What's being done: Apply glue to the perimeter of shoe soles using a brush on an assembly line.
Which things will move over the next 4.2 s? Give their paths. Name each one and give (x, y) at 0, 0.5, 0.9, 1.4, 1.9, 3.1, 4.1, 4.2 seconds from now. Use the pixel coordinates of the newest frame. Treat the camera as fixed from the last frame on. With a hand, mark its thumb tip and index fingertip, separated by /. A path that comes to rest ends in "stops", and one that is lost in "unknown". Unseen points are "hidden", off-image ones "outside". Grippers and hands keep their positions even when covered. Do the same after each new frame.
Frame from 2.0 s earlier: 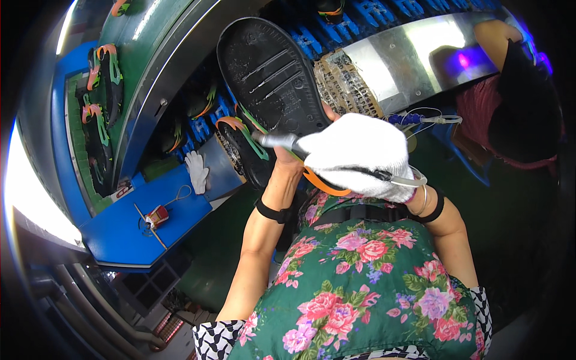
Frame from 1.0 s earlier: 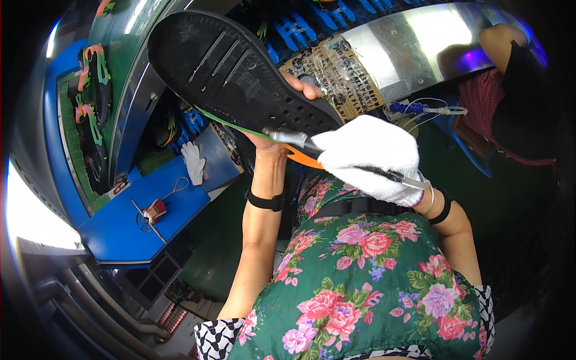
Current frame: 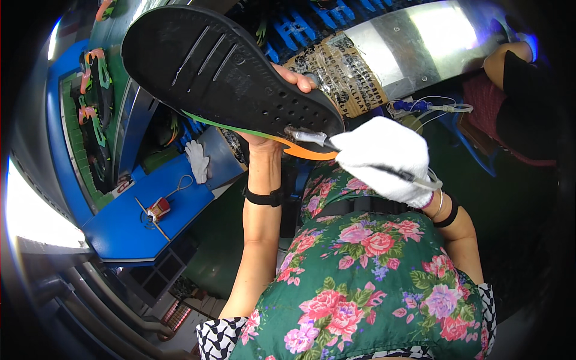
glue brush with black handle: (331, 143) (334, 144) (328, 155) (314, 161) (323, 156) (347, 154) (326, 173) (326, 160)
black shoe sole with orange-green trim: (232, 81) (227, 79) (227, 76) (236, 75) (237, 76) (239, 66) (318, 72) (323, 72)
left hand: (218, 107)/(281, 75) (230, 102)/(284, 74) (215, 108)/(282, 67) (211, 104)/(279, 61) (221, 103)/(282, 62) (227, 97)/(290, 62) (251, 54)/(331, 58) (256, 53)/(333, 60)
right hand: (347, 166)/(342, 157) (351, 167)/(345, 156) (344, 181)/(333, 175) (337, 186)/(326, 179) (341, 184)/(333, 174) (361, 168)/(359, 157) (350, 186)/(337, 180) (349, 184)/(336, 176)

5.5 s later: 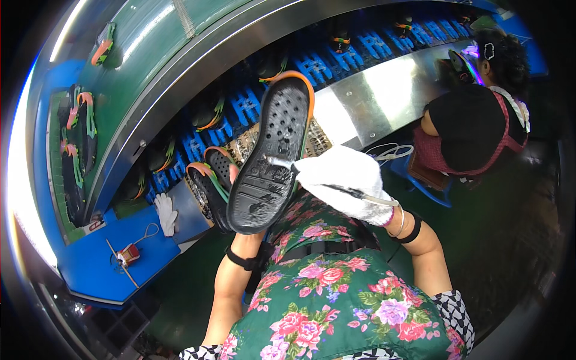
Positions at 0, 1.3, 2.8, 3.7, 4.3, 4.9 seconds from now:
glue brush with black handle: (296, 167) (270, 143) (270, 205) (275, 201) (282, 213) (274, 223)
black shoe sole with orange-green trim: (273, 153) (260, 143) (228, 141) (253, 146) (287, 143) (274, 137)
left hand: (230, 168)/(266, 152) (238, 165)/(278, 146) (202, 152)/(259, 116) (209, 160)/(272, 129) (240, 146)/(266, 145) (231, 143)/(259, 134)
right hand: (311, 188)/(305, 176) (291, 176)/(275, 159) (290, 222)/(281, 219) (294, 214)/(286, 207) (303, 235)/(286, 230) (293, 232)/(286, 225)

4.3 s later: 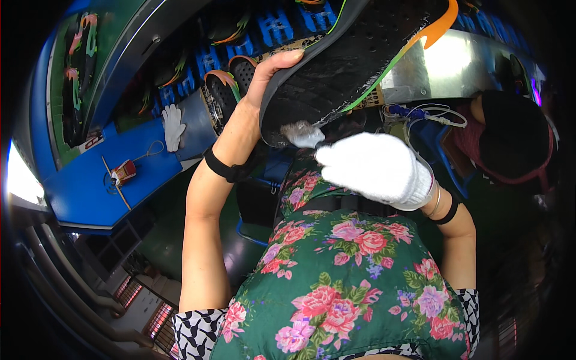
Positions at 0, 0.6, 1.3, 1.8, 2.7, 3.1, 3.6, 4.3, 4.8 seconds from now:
glue brush with black handle: (324, 146) (313, 157) (322, 132) (387, 137) (370, 102) (382, 110) (403, 109) (414, 122) (401, 121)
black shoe sole with orange-green trim: (347, 63) (330, 52) (313, 65) (285, 45) hidden hidden outside stops
black shoe sole with orange-green trim: hidden hidden hidden hidden hidden hidden hidden (237, 5) (333, 90)
left hand: (285, 51)/(320, 57) (274, 45)/(313, 43) (264, 65)/(320, 60) (228, 80)/(274, 54) (93, 27)/outside (112, 24)/outside unknown
right hand: (342, 181)/(326, 170) (334, 174)/(328, 163) (333, 166)/(327, 156) (403, 144)/(402, 133) (383, 102)/(375, 91) (395, 114)/(391, 104) (412, 115)/(413, 107) (424, 127)/(431, 119) (408, 139)/(413, 125)

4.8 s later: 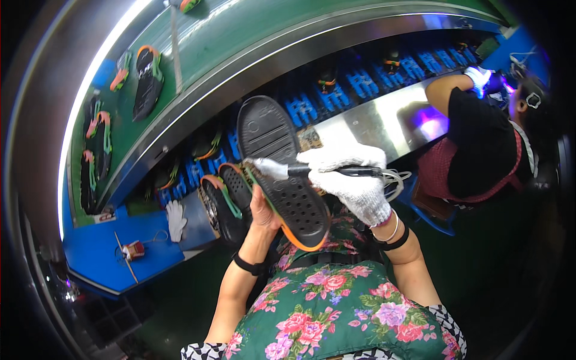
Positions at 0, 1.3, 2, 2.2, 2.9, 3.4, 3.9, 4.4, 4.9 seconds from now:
glue brush with black handle: (301, 170) (266, 159) (268, 191) (277, 181) (283, 203) (291, 206) (291, 206) (294, 201) (296, 201)
black shoe sole with orange-green trim: (282, 175) (275, 162) (263, 168) (259, 170) (246, 161) (239, 157) (232, 155) (226, 152) (225, 149)
left hand: (247, 187)/(278, 167) (250, 184)/(288, 170) (231, 184)/(273, 163) (226, 186)/(276, 163) (205, 181)/(274, 153) (210, 185)/(265, 152) (203, 179)/(261, 149) (205, 173)/(255, 146) (214, 167)/(253, 140)
right hand: (312, 181)/(310, 169) (285, 196)/(273, 177) (285, 211)/(272, 201) (295, 205)/(283, 193) (298, 227)/(289, 218) (307, 221)/(301, 207) (306, 225)/(298, 215) (308, 217)/(304, 207) (311, 221)/(303, 208)

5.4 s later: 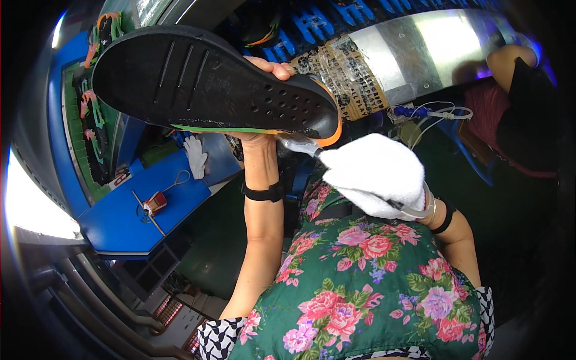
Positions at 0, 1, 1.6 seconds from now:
glue brush with black handle: (320, 154) (330, 161) (340, 158)
left hand: (201, 130)/(258, 65) (218, 104)/(262, 72) (220, 99)/(275, 67)
right hand: (337, 184)/(325, 176) (348, 188)/(338, 179) (358, 177)/(357, 172)

